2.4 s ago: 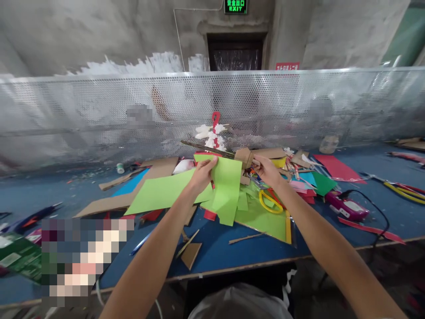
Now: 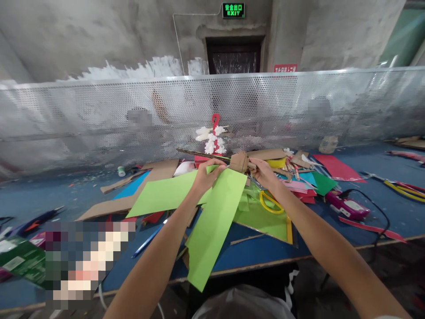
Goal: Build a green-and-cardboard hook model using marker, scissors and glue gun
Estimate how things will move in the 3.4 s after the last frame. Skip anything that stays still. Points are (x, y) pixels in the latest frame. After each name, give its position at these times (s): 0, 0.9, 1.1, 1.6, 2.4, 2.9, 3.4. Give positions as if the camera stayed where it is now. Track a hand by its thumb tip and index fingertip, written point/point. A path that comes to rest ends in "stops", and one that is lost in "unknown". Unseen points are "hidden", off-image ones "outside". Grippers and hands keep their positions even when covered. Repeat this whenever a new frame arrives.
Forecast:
light green cut paper sheet: (216, 220) (209, 220) (210, 213) (228, 212) (230, 218) (228, 223) (225, 219)
left hand: (225, 165)/(225, 168) (225, 168)/(215, 168) (226, 169)/(223, 167) (230, 168)/(228, 164) (231, 169)/(229, 168) (228, 172)/(228, 169) (222, 171)/(221, 168)

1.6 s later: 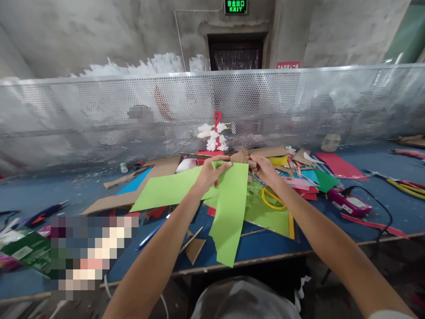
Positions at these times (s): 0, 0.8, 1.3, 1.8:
light green cut paper sheet: (230, 207) (232, 213) (230, 218) (227, 214)
left hand: (232, 164)/(231, 160) (234, 165)/(231, 164) (231, 168)/(230, 165) (224, 167)/(223, 164)

